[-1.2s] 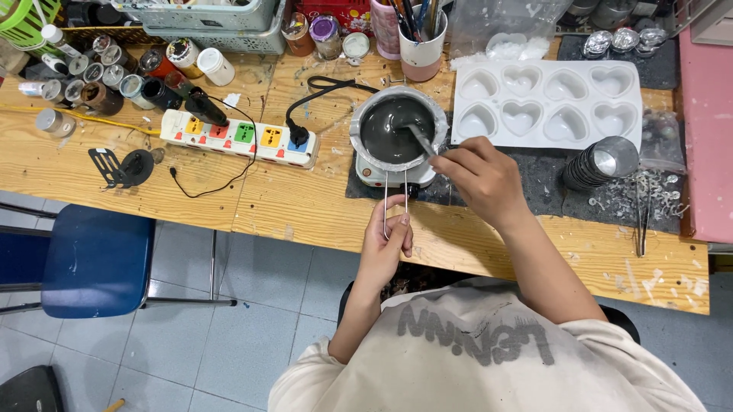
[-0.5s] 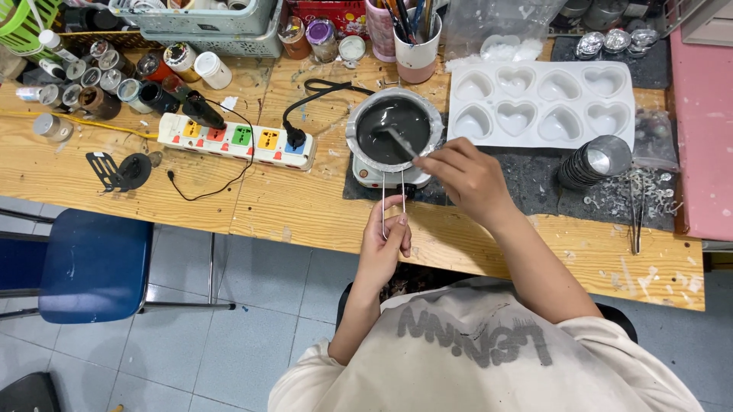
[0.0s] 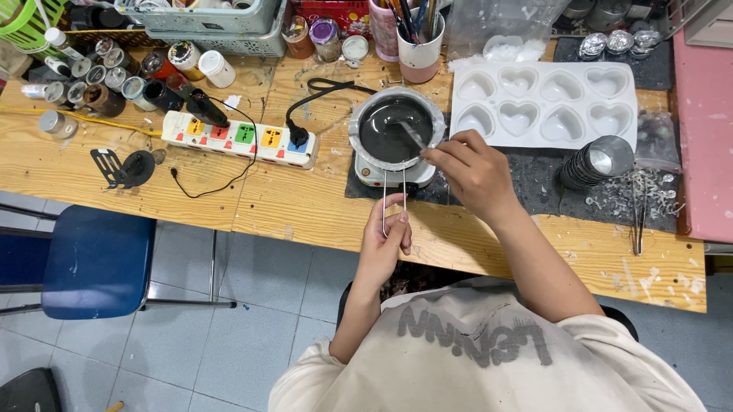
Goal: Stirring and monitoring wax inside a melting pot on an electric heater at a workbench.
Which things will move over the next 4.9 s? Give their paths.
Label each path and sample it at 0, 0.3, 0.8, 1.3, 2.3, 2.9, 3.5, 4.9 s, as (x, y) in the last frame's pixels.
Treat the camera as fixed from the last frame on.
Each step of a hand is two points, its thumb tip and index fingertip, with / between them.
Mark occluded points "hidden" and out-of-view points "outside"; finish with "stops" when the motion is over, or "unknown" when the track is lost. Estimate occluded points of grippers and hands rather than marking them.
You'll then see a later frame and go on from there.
metal spoon: (416, 137) (412, 158) (402, 152) (414, 152) (446, 143) (468, 136) (521, 180) (524, 185)
left hand: (406, 217)/(405, 198) (405, 217)/(404, 198) (404, 216)/(404, 199) (403, 216)/(405, 200) (404, 220)/(409, 205) (406, 219)/(412, 205) (401, 222)/(410, 205) (465, 333)/(480, 300)
right hand: (436, 163)/(424, 152) (437, 179)/(430, 170) (430, 174)/(416, 161) (436, 166)/(430, 155) (501, 152)/(491, 152) (541, 137)/(528, 133) (580, 190)/(568, 184) (718, 306)/(717, 267)

